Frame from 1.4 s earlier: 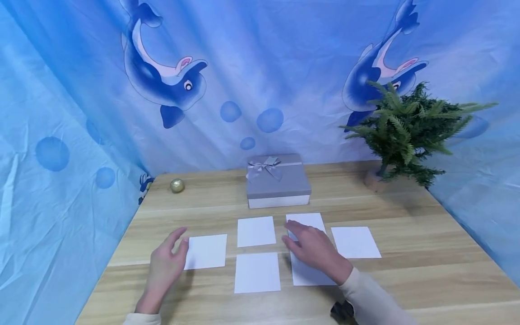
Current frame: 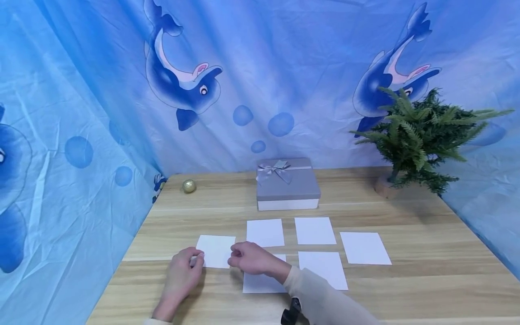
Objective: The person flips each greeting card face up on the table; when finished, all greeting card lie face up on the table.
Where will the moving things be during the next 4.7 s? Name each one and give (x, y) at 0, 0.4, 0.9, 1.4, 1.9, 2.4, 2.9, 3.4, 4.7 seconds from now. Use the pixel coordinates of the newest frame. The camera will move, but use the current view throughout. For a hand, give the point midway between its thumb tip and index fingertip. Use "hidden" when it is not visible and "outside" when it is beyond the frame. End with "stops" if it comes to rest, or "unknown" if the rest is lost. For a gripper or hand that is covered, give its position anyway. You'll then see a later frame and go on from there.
left hand: (196, 257) (196, 255) (190, 254) (193, 254) (191, 247) (189, 244) (187, 244) (192, 247) (212, 263)
right hand: (225, 263) (227, 254) (226, 257) (227, 257) (229, 253) (232, 250) (234, 247) (235, 248) (259, 226)

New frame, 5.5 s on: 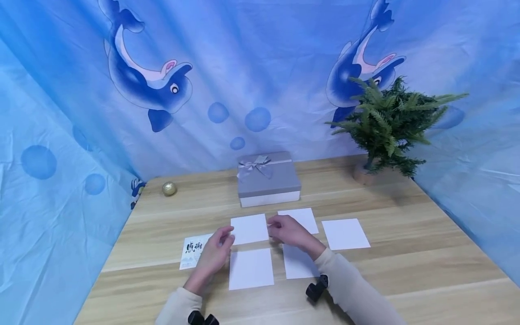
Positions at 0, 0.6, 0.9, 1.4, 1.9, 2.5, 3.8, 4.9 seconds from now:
left hand: (228, 234) (221, 231) (219, 230) (221, 229) (223, 230) (225, 231) (225, 271) (221, 268)
right hand: (263, 229) (262, 223) (260, 222) (264, 217) (266, 220) (263, 224) (271, 269) (267, 261)

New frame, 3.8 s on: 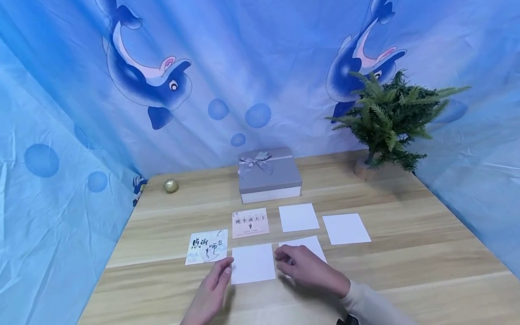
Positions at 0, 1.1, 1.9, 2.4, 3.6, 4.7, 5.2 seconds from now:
pink greeting card: (253, 264) (252, 261) (250, 253) (250, 253) (253, 258) stops
left hand: (226, 267) (222, 264) (217, 258) (223, 256) (233, 270) (235, 268) (271, 258)
right hand: (272, 265) (268, 257) (267, 250) (269, 250) (263, 264) (265, 266) (313, 247)

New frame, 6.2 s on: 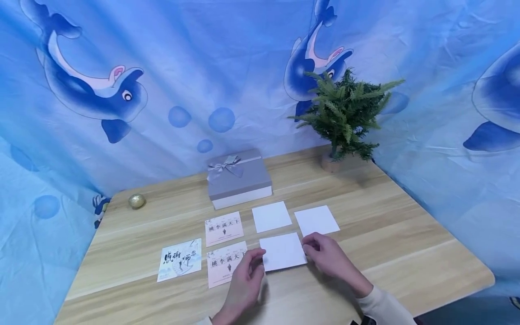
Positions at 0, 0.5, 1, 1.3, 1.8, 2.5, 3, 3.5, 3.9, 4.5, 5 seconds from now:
pink greeting card: (271, 217) (271, 217) (271, 217) (271, 217) (271, 217) (271, 217) (272, 218) (271, 217) (270, 216) (265, 208) (269, 216)
left hand: (260, 263) (258, 257) (256, 262) (258, 262) (264, 262) (250, 231) (251, 235) (250, 235) (249, 235) (239, 229) (239, 230)
right hand: (300, 247) (302, 241) (301, 236) (298, 241) (295, 248) (291, 216) (288, 218) (287, 218) (287, 216) (284, 213) (282, 207)

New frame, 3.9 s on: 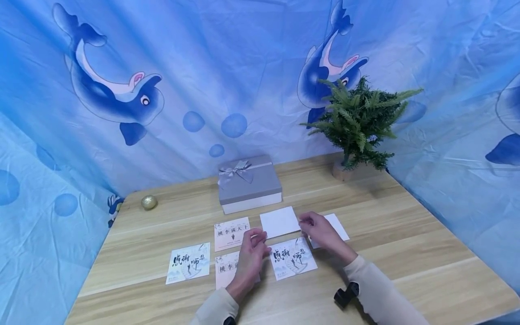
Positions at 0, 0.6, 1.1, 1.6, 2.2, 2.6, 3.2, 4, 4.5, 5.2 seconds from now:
left hand: (259, 241) (248, 235) (249, 236) (256, 237) (264, 241) (266, 242) (264, 242) (304, 241) (307, 238) (312, 238)
right hand: (297, 223) (294, 219) (293, 214) (291, 211) (290, 211) (284, 231) (288, 232) (339, 227) stops

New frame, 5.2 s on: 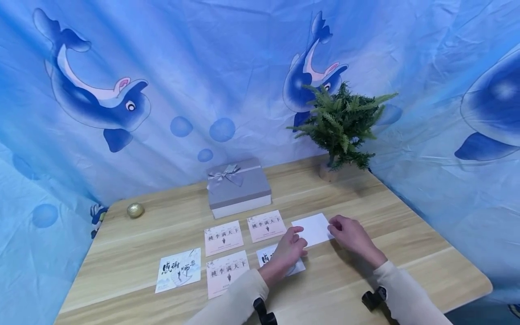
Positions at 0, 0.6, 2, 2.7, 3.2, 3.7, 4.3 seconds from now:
left hand: (301, 238) (297, 234) (296, 232) (300, 241) (312, 254) (313, 259) (314, 260)
right hand: (327, 227) (330, 222) (330, 214) (330, 219) (329, 220) stops

